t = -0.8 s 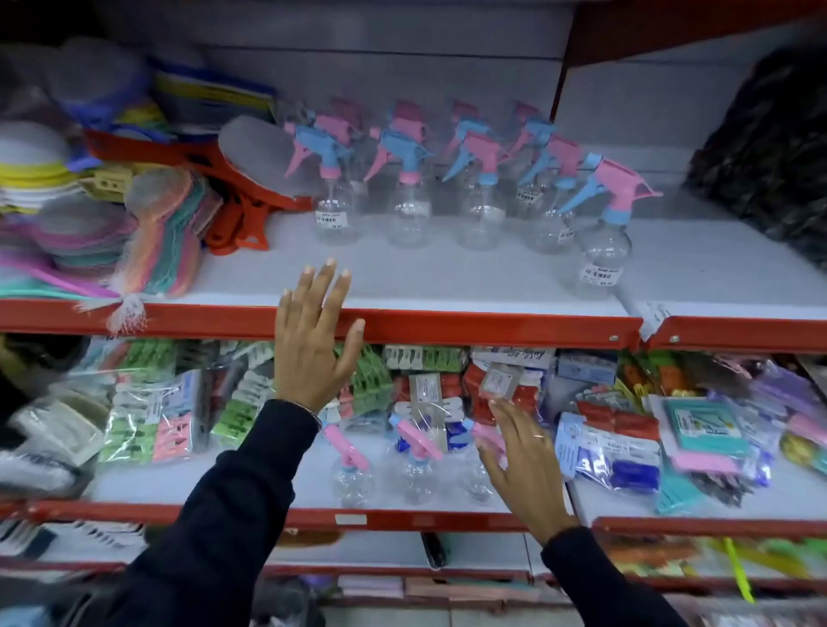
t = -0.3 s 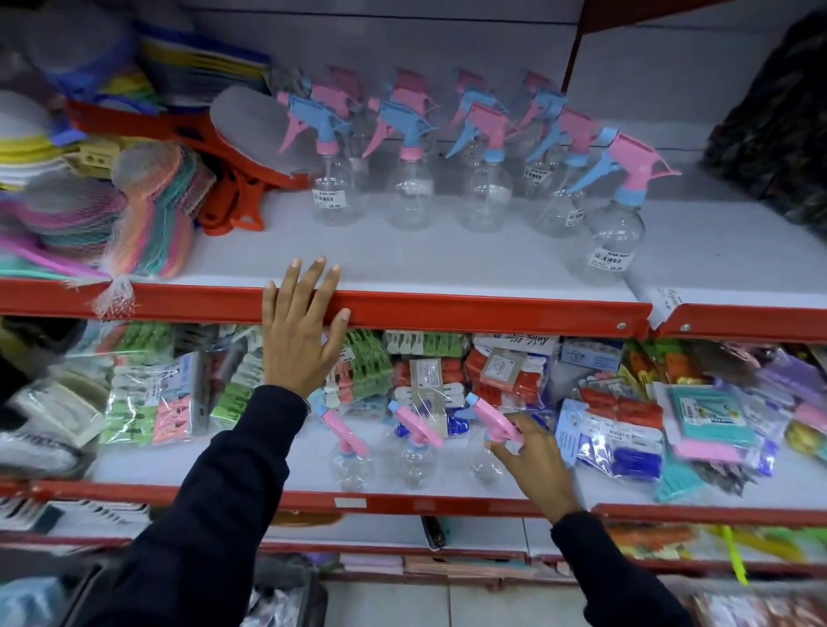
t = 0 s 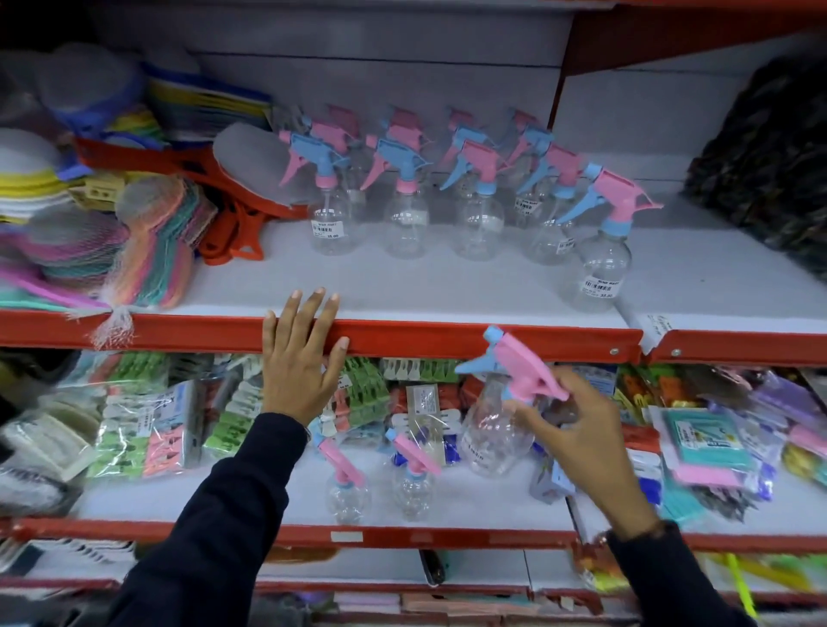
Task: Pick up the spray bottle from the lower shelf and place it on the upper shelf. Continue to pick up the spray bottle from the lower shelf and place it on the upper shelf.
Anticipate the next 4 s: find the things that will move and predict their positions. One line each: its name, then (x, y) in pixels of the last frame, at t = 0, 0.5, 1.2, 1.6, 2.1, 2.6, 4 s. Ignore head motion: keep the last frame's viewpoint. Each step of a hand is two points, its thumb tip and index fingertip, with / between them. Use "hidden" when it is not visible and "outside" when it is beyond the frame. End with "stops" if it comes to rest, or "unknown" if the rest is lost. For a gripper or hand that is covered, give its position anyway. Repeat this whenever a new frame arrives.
clear spray bottle with pink head: (501, 407) (493, 229) (485, 243) stops
clear spray bottle with pink head: (415, 481) (415, 481) (415, 481) (415, 481) (414, 472) (405, 283) (334, 225)
left hand: (340, 333)/(331, 295) (342, 331)/(332, 296) (340, 327)/(331, 293) (287, 312)/(275, 277) (278, 324)/(271, 288) (279, 323)/(272, 290) (244, 321)/(239, 285)
right hand: (507, 409)/(522, 378) (496, 209)/(517, 194) (490, 227)/(531, 189) (422, 417)/(432, 385) (407, 475)/(416, 454) (408, 283)/(433, 253) (350, 351)/(355, 330)

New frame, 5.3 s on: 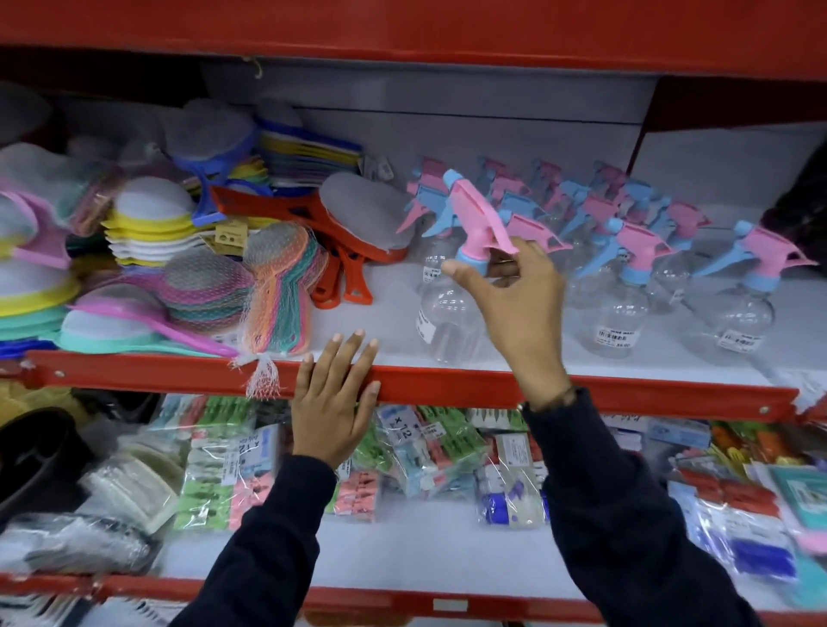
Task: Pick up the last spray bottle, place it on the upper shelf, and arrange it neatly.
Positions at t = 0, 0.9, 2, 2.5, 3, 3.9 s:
clear spray bottle with pink head: (527, 265) (527, 265) (531, 288) (535, 288) (529, 295) (529, 295)
clear spray bottle with pink head: (457, 278) (438, 287) stops
clear spray bottle with pink head: (749, 297) (749, 297) (749, 297) (749, 297) (749, 297) (730, 304)
left hand: (372, 373)/(369, 336) (376, 374)/(372, 340) (536, 336)/(500, 282) (560, 324)/(517, 277) (634, 342)/(588, 293) (761, 357)/(697, 299)
right hand: (445, 259)/(472, 248) (449, 280)/(462, 264) (564, 305)/(566, 285) (623, 301)/(608, 283) (696, 295)/(644, 305) (821, 298)/(769, 308)

